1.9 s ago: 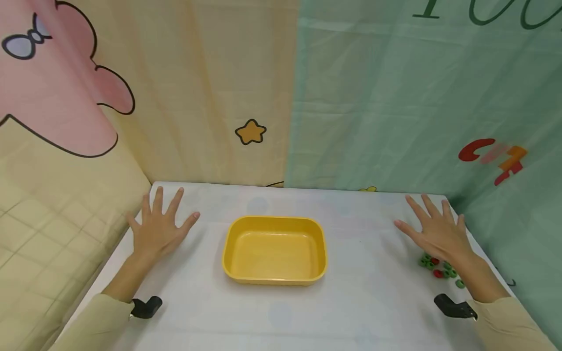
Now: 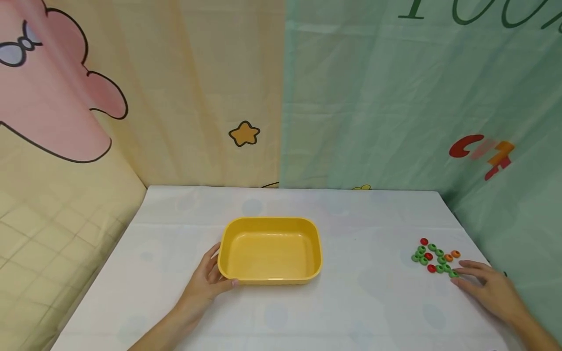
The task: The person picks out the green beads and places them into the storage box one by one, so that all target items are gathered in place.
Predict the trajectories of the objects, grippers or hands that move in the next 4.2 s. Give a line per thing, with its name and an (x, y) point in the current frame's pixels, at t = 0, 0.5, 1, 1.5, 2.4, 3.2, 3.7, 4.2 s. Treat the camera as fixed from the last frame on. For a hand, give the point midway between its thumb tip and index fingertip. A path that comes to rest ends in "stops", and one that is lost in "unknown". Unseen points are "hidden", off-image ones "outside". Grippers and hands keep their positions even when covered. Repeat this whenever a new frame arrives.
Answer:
green bead: (454, 274) (450, 259) (425, 243) (391, 231) (345, 222) (311, 219) (298, 222) (285, 222)
right hand: (455, 277) (449, 262) (423, 247) (391, 235) (343, 227) (308, 223) (295, 224) (282, 226)

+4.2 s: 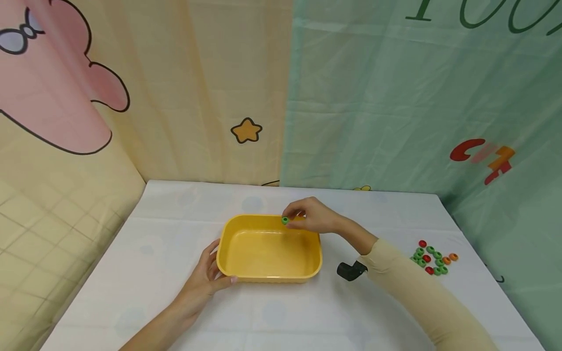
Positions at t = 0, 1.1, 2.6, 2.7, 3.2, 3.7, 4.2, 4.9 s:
green bead: (285, 220) (248, 223) (240, 241) stops
right hand: (282, 224) (244, 228) (259, 228) (262, 227) (277, 226) (294, 227) (311, 230) (334, 231)

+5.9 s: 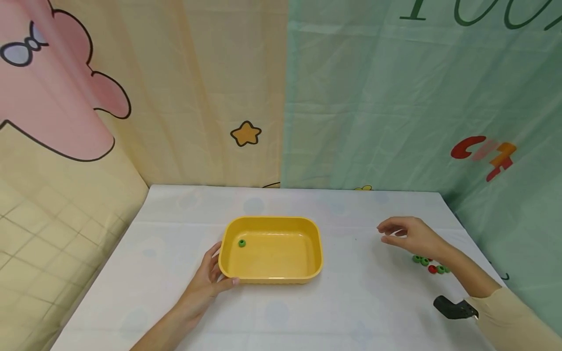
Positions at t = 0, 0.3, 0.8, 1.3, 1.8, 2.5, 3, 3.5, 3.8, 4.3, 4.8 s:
green bead: (447, 269) (447, 269) (447, 269) (447, 269) (447, 269) (448, 268) (437, 258) (414, 245) (404, 243) (393, 242) (379, 240)
right hand: (379, 237) (398, 240) (424, 250) (447, 260) (453, 272) (448, 271) (434, 261) (412, 250) (402, 247) (391, 245) (378, 245)

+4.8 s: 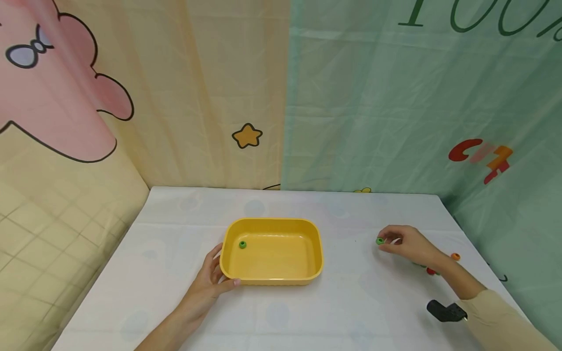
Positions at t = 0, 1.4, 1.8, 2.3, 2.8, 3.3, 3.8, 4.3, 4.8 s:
green bead: (379, 241) (326, 231) (310, 229) (290, 228) (269, 226) (256, 225) (256, 236) stops
right hand: (378, 246) (324, 236) (307, 233) (288, 232) (267, 231) (252, 229) (258, 223) (273, 228) (287, 236)

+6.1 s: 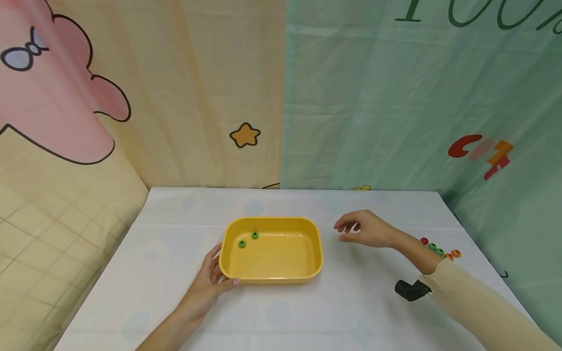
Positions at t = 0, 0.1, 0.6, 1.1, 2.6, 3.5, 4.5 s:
green bead: (439, 268) (439, 268) (439, 268) (439, 268) (439, 268) (425, 253) (371, 233)
right hand: (336, 236) (341, 236) (370, 239) (398, 244) (439, 271) (423, 255) (370, 238)

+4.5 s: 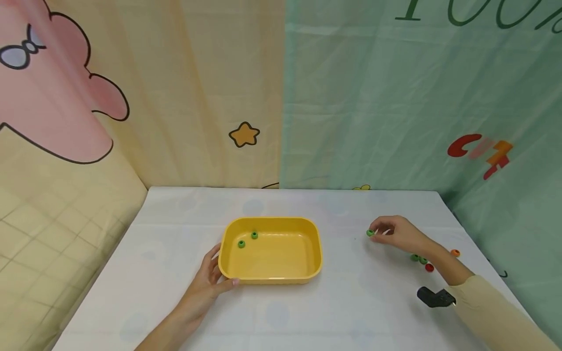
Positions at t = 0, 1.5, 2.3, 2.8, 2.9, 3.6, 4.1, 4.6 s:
green bead: (371, 232) (303, 223) (270, 217) (274, 235) stops
right hand: (370, 237) (301, 226) (269, 222) (273, 223) (276, 222) (299, 224) (315, 225) (331, 227)

